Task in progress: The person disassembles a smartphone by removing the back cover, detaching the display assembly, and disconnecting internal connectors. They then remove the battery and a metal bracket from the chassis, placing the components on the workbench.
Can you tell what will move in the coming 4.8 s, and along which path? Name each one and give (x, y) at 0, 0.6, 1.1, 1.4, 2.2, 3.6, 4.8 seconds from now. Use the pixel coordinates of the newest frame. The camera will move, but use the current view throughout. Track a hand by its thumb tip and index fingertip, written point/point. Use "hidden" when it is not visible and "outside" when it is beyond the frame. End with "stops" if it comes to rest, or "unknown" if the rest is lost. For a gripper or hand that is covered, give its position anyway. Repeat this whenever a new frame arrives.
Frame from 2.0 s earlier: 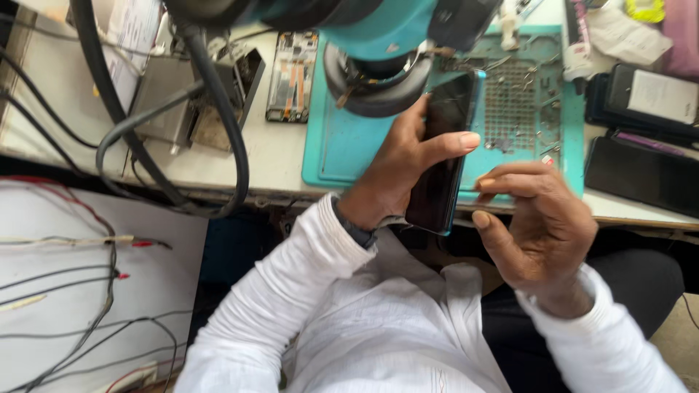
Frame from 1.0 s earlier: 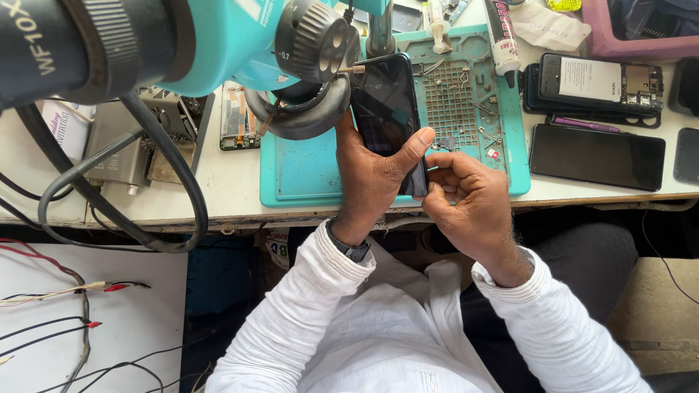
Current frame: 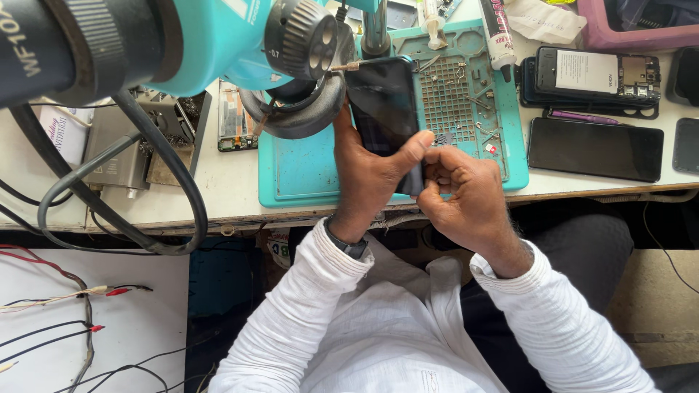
smartphone: (388, 126) (406, 133) (366, 157) (362, 161) (365, 162) (373, 158) (376, 148)
black and blue phone back frame: hidden (406, 133) (366, 157) (362, 161) (365, 162) (373, 158) (376, 148)
purple screwdriver: (583, 117) (583, 117) (583, 117) (548, 111) (465, 169) (343, 201) (358, 184)
small blue fingerprint sensor with flex cable: hidden (407, 110) (365, 132) (358, 136) (360, 141) (369, 136) hidden
left hand: (427, 136)/(373, 84) (362, 130)/(443, 99) (322, 138)/(386, 112) (320, 146)/(370, 125) (326, 148)/(376, 134) (334, 142)/(382, 128) (336, 139)/(386, 120)
right hand: (427, 182)/(417, 162) (399, 213)/(407, 201) (583, 83)/(600, 75) (556, 123)/(557, 111) (472, 177)/(490, 171) (367, 212)/(391, 194) (370, 203)/(391, 166)

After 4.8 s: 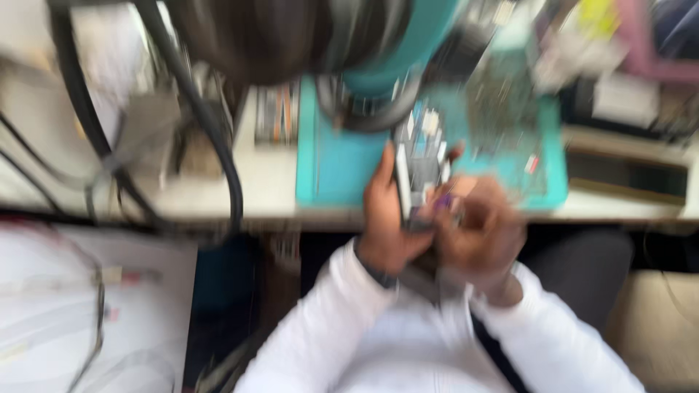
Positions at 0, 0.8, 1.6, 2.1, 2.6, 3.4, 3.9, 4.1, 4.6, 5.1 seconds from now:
smartphone: (422, 164) (422, 162) (420, 168) (420, 125) (417, 130) (409, 134) (414, 133) (411, 134) (390, 157) (397, 158)
purple screwdriver: (442, 203) (448, 188) (502, 141) (490, 135) (496, 126) (556, 114) stops
left hand: (381, 151)/(436, 138) (383, 139)/(441, 130) (416, 123)/(416, 118) (458, 129)/(415, 109) (442, 124)/(416, 106) (424, 129)/(410, 106) (437, 137)/(416, 109) (436, 138)/(412, 108) (413, 155)/(376, 129) (424, 163)/(382, 131)
right hand: (424, 220)/(454, 186) (439, 204)/(479, 165) (487, 148)/(554, 106) (486, 131)/(529, 100) (498, 123)/(542, 93) (444, 180)/(449, 154) (448, 175)/(456, 151) (447, 172)/(459, 152) (454, 157)/(450, 144) (471, 140)/(465, 135)

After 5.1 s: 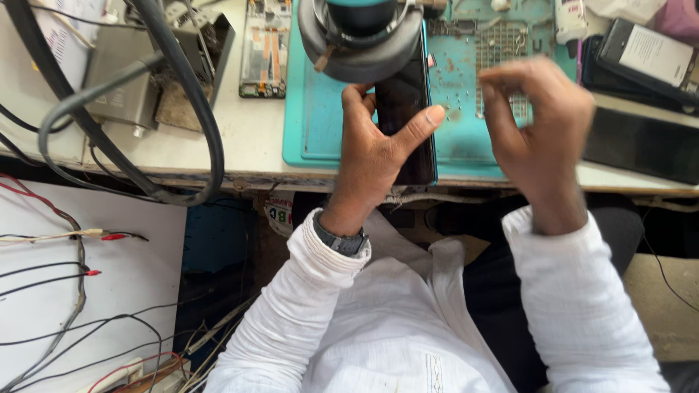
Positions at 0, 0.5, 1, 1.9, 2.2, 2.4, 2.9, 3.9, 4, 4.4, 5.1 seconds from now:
smartphone: (406, 105) (406, 98) (428, 91) (426, 102) (423, 102) (429, 97) (444, 101) (434, 99) (436, 98) (445, 91) (439, 93)
black and blue phone back frame: hidden hidden hidden (439, 97) (437, 95) (442, 88) (446, 96) (453, 111) (454, 110) (466, 98) (488, 71)
left hand: (437, 110)/(390, 73) (443, 98)/(378, 60) (473, 110)/(407, 56) (456, 98)/(413, 72) (449, 92)/(415, 74) (458, 99)/(430, 79) (437, 162)/(420, 49) (430, 145)/(451, 59) (433, 140)/(454, 65) (447, 120)/(470, 61) (431, 125)/(474, 60)
right hand: (493, 86)/(487, 79) (449, 164)/(438, 131) (464, 165)/(471, 128) (447, 168)/(457, 133) (443, 165)/(458, 135) (440, 171)/(462, 136) (512, 71)/(498, 30) (510, 69)/(497, 26) (513, 68)/(502, 24) (475, 144)/(517, 35) (472, 144)/(493, 89)

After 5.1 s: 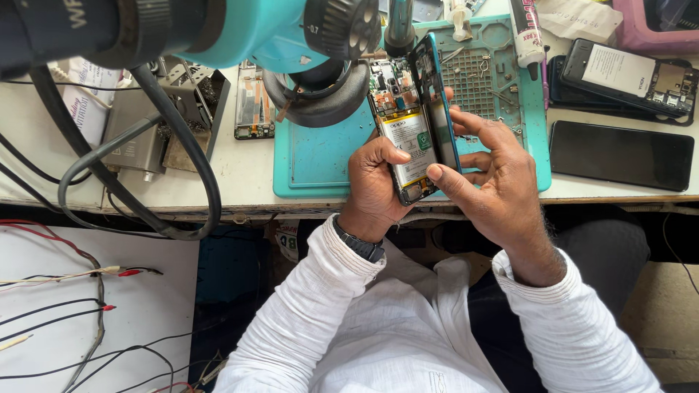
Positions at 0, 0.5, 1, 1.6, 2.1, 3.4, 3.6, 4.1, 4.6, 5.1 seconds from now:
smartphone: (402, 129) (406, 133) (388, 148) (344, 196) (331, 195) (387, 194) (385, 195) (393, 194) (417, 204) (412, 209)
black and blue phone back frame: (439, 107) (465, 96) (472, 102) (594, 81) (491, 90) (476, 95) stops
small blue fingerprint sensor with flex cable: (400, 103) (404, 106) (382, 123) (339, 173) (327, 171) (386, 174) (385, 175) (394, 177) (422, 189) (413, 191)
left hand: (396, 157)/(431, 98) (390, 158)/(420, 108) (372, 172)/(399, 93) (321, 188)/(348, 137) (306, 187)/(339, 139) (333, 169)/(404, 158) (337, 167)/(403, 155) (346, 168)/(415, 162) (375, 186)/(426, 183) (364, 183)/(425, 180)
right hand: (433, 171)/(449, 121) (498, 130)/(467, 126) (507, 122)/(483, 121) (626, 98)/(633, 66) (535, 78)/(521, 65) (423, 207)/(428, 191) (415, 208)/(423, 192) (418, 200)/(424, 183) (417, 196)/(431, 177) (423, 196)/(436, 176)

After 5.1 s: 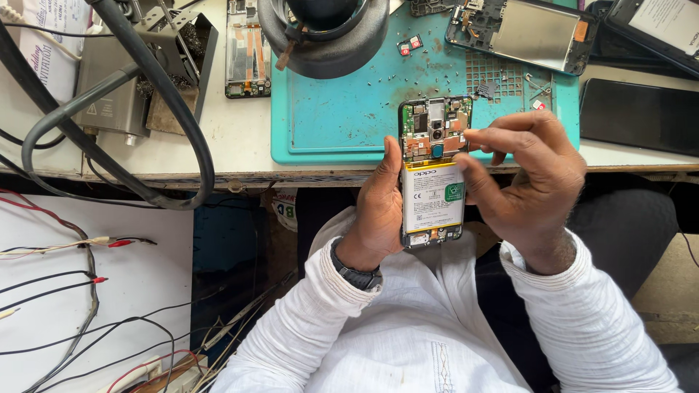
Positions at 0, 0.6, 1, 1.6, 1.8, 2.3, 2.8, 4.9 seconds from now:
smartphone: (435, 171) (447, 179) (438, 178) (440, 179) (442, 177) (432, 160) (424, 181) (408, 172)
small blue fingerprint sensor with flex cable: (437, 151) hidden hidden hidden hidden (431, 129) (424, 152) (500, 51)
left hand: (382, 141)/(451, 139) (399, 156)/(463, 154) (396, 161)/(455, 147) (404, 161)/(456, 138) (397, 154)/(455, 137) (363, 126)/(453, 123) (367, 151)/(443, 144) (410, 189)/(426, 131)
right hand: (452, 156)/(471, 133) (432, 156)/(441, 142) (420, 161)/(432, 142) (420, 160)/(434, 140) (430, 148)/(438, 135) (449, 128)/(450, 106) (434, 159)/(434, 142) unknown

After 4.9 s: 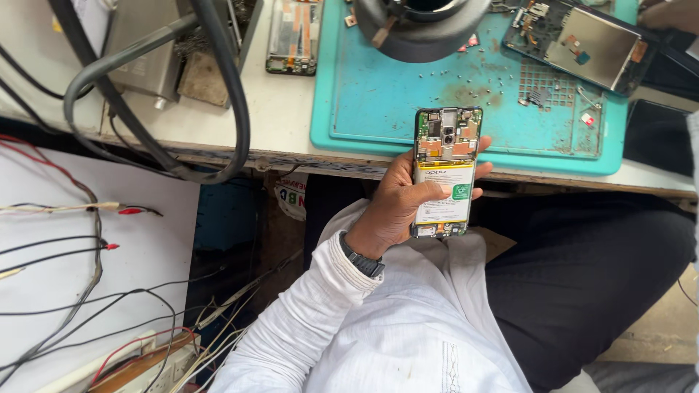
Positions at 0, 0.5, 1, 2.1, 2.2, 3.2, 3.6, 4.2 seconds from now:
smartphone: (446, 172) (449, 166) (455, 172) (460, 176) (460, 179) (454, 193) (449, 194) (448, 192)
purple screwdriver: hidden hidden hidden (532, 191) (536, 183) (585, 151) (566, 152) (577, 145)
left hand: (446, 190)/(469, 132) (451, 172)/(473, 128) (458, 177)/(477, 128) (469, 189)/(484, 156) (471, 192)/(485, 161) (457, 200)/(473, 164) (455, 198)/(473, 164) (440, 175)/(463, 166)

